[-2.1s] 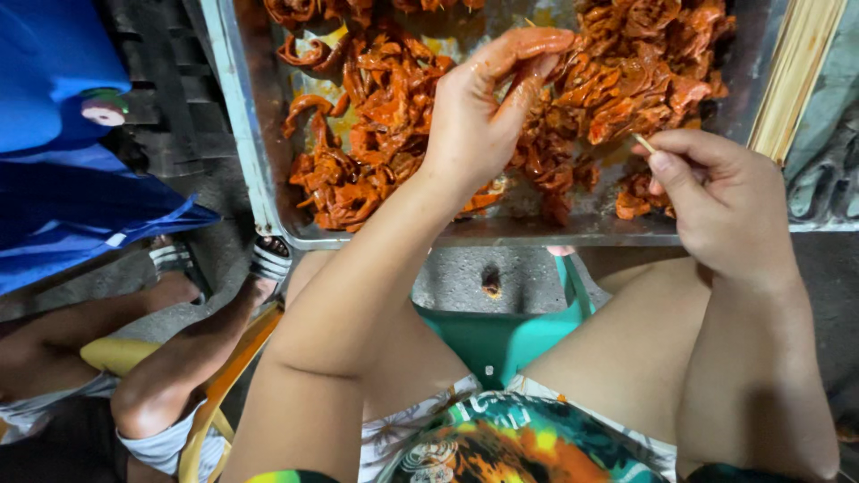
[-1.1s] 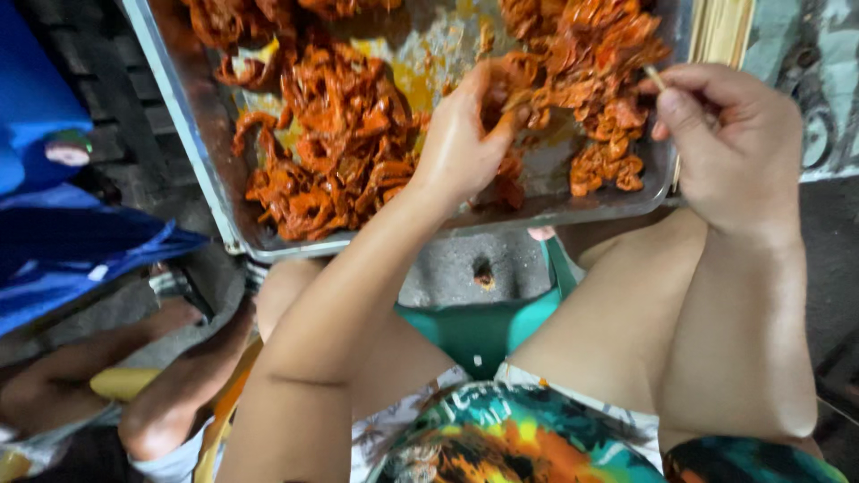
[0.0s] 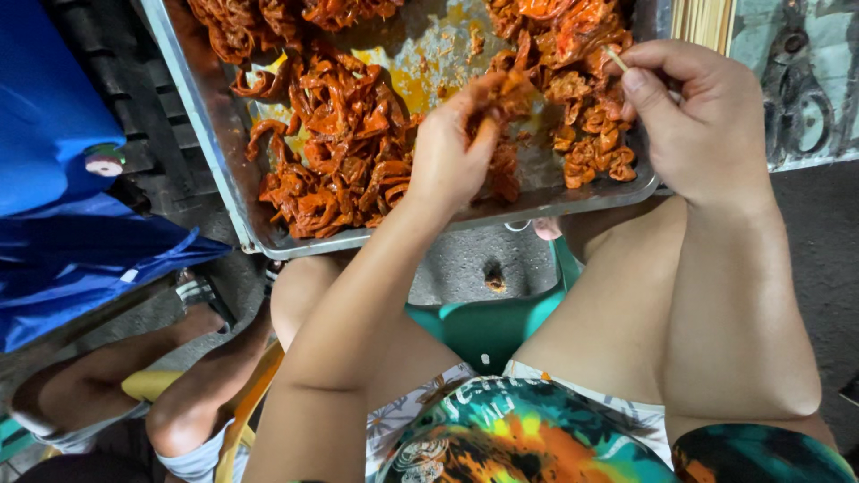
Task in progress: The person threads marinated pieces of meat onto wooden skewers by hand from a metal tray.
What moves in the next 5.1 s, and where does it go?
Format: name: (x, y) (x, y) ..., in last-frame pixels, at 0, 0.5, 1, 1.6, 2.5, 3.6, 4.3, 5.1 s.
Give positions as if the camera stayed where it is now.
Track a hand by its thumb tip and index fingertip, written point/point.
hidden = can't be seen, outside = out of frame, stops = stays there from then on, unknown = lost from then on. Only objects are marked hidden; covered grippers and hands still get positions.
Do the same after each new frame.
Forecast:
wooden skewer loaded with meat: (577, 19) (572, 21) (572, 21) (578, 21) (587, 22) (633, 17) (504, 32) (485, 68)
crinkled marinated meat piece: hidden hidden hidden hidden hidden (516, 125) (384, 45) (399, 50)
left hand: (493, 116)/(499, 79) (481, 100)/(482, 88) (491, 102)/(494, 93) (480, 95)/(483, 85) (490, 169)/(505, 102) (518, 118)/(521, 106) (371, 48)/(375, 27) (389, 52)/(384, 38)
right hand: (632, 77)/(622, 71) (628, 72)/(616, 67) (625, 72)/(615, 67) (629, 73)/(620, 67) (631, 66)/(620, 58) (653, 38)/(644, 29) (586, 92)/(582, 76) (564, 111)/(560, 96)

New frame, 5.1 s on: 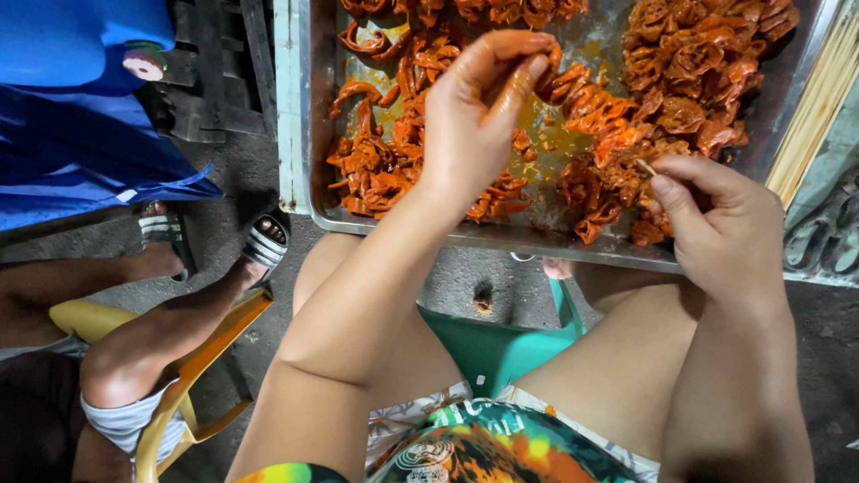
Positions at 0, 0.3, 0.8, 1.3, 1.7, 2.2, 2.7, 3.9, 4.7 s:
wooden skewer loaded with meat: (599, 115) (604, 103) (600, 102) (602, 99) (592, 114) (601, 125) (597, 117) outside outside
crinkled marinated meat piece: (550, 70) (567, 66) (564, 63) (566, 62) (554, 85) hidden hidden hidden hidden
left hand: (538, 67)/(542, 53) (540, 76)/(545, 45) (525, 60)/(518, 25) (514, 51)/(520, 35) (515, 70)/(535, 44) (532, 111)/(573, 40) (569, 80)/(573, 39) (579, 151)/(574, 130) (496, 112)/(479, 59)
right hand: (660, 181)/(658, 167) (665, 177)/(665, 163) (663, 179)/(664, 168) (664, 176)/(665, 164) (658, 181)/(658, 165) (655, 180)/(654, 165) (638, 176)/(634, 161) outside outside

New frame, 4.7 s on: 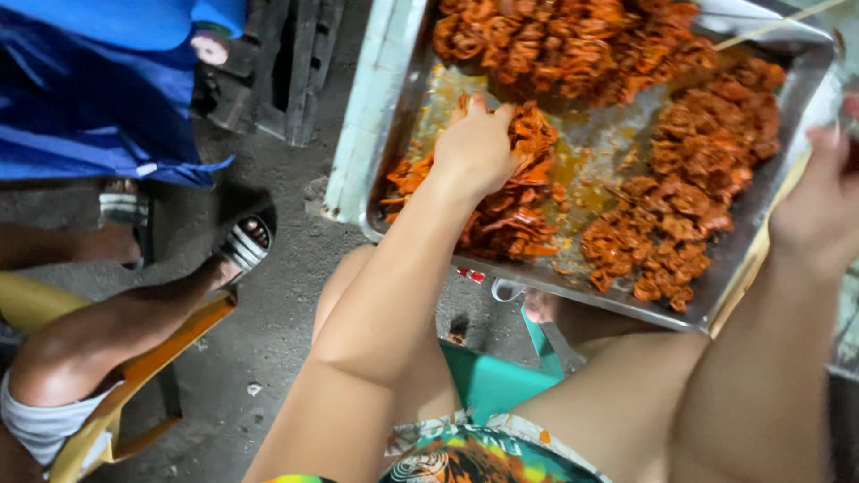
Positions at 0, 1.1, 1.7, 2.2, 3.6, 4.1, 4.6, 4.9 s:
thin wooden skewer: hidden hidden (782, 225) hidden (630, 150) (614, 157) (590, 173) (592, 174)
thin marinated meat strip: hidden hidden hidden hidden hidden (512, 116) (548, 121) (558, 120)
left hand: (513, 153)/(504, 106) (478, 130)/(472, 128) (521, 197)/(534, 190) (574, 130)/(569, 129) (492, 140)/(504, 118) (516, 137)/(511, 120) (538, 123)/(559, 109) (548, 124)/(565, 110)
right hand: (815, 150)/(820, 123) (754, 223)/(759, 221) (765, 219)/(770, 213) (787, 223)/(794, 206) (644, 218)/(638, 204) (637, 221)/(630, 206) (627, 224)/(622, 208) (629, 226)/(625, 209)

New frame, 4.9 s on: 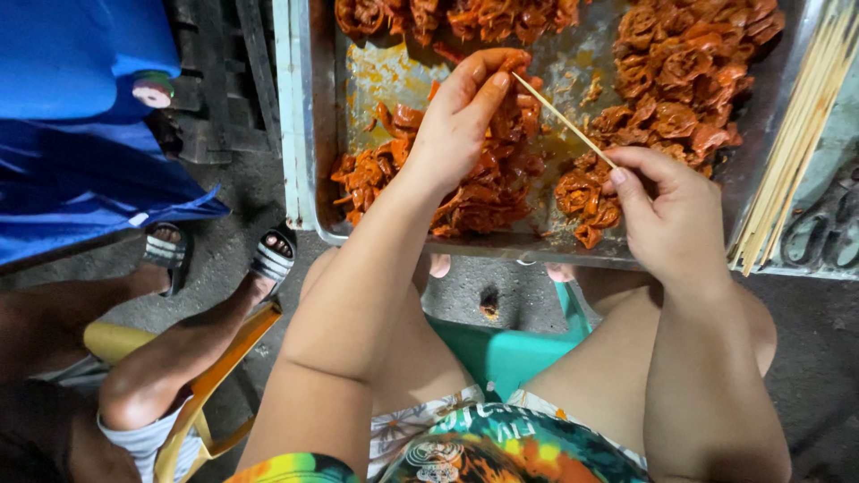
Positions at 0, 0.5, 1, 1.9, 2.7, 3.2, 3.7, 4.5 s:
thin wooden skewer: (565, 121) (567, 117) (586, 123) (755, 116) (683, 119) (635, 144) (629, 147) (628, 127)
thin marinated meat strip: (515, 70) (514, 63) (550, 81) hidden (659, 103) (608, 128) (600, 128) (610, 105)
crinkled marinated meat piece: hidden hidden hidden (610, 161) (581, 110) (583, 90) (579, 97) (586, 90)
left hand: (504, 77)/(522, 56) (508, 78)/(518, 46) (533, 109)/(555, 49) (583, 199)/(621, 168) (565, 102)/(576, 93) (557, 84)/(569, 65) (561, 90)/(575, 74) (576, 111)/(575, 64)
right hand: (618, 172)/(611, 153) (620, 173)/(613, 153) (628, 173)/(623, 153) (767, 164)/(770, 147) (727, 188)/(726, 168) (693, 197)/(687, 179) (679, 196)/(674, 178) (671, 190)/(668, 170)

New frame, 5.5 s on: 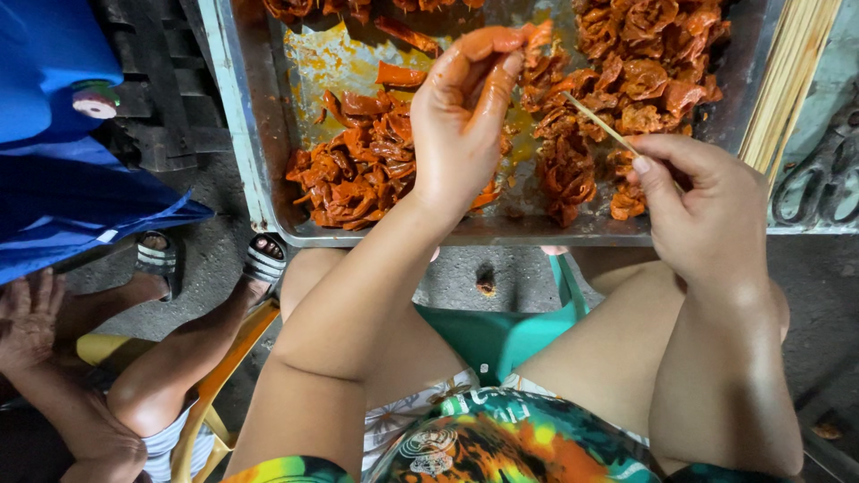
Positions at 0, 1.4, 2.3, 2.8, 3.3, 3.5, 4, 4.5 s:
thin wooden skewer: (585, 111) (582, 108) (579, 97) (570, 95) (565, 103) (569, 107) (564, 97) (567, 75)
crinkled marinated meat piece: (540, 56) (548, 74) (557, 74) (548, 71) (541, 77) (546, 79) (545, 56) (568, 65)
smooth marinated meat strip: hidden hidden (522, 118) (508, 38) (508, 36) (525, 57) (537, 35) (559, 58)
left hand: (511, 65)/(514, 53) (508, 62)/(514, 46) (514, 86)/(520, 54) (506, 62)/(497, 48) (501, 57)/(498, 46) (509, 79)/(520, 50) (530, 49)/(548, 13) (550, 60)/(581, 47)
right hand: (641, 160)/(638, 138) (643, 165)/(638, 143) (627, 162)/(626, 141) (619, 160)/(618, 138) (617, 157)/(615, 138) (617, 159)/(614, 140) (609, 157)/(600, 137) (615, 149)/(610, 145)

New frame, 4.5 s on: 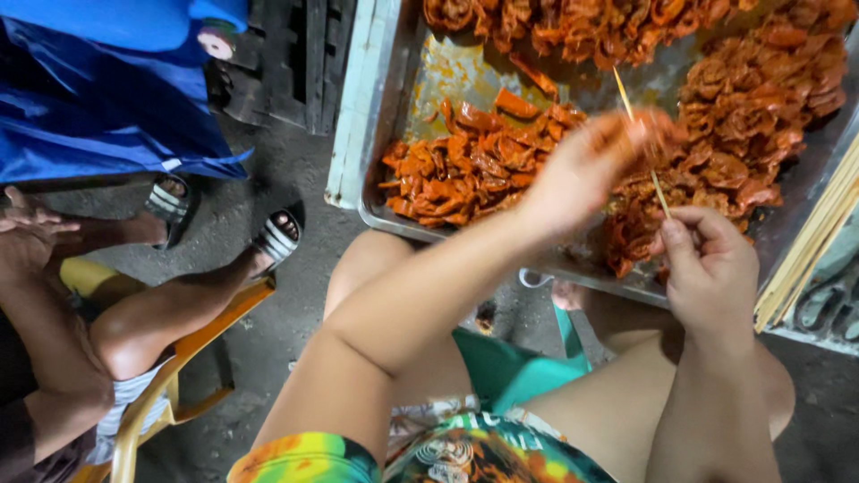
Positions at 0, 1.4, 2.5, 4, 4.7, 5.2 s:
thin wooden skewer: (643, 145) (686, 107) (675, 115) (577, 146) stops
crinkled marinated meat piece: (651, 137) (691, 145) (681, 147) (603, 176) stops
smooth marinated meat strip: (644, 129) (687, 131) (676, 134) (592, 168) stops
small marinated meat piece: hidden hidden (452, 88) (520, 80) (525, 80) (531, 89)
left hand: (642, 128)/(667, 126) (477, 125)/(478, 89) (494, 112)/(500, 85) (523, 98)/(521, 69) (523, 100)/(523, 72) (525, 101)/(530, 72)
right hand: (669, 219)/(663, 215) (697, 180)/(692, 183) (687, 183)/(682, 185) (634, 212)/(632, 196) stops

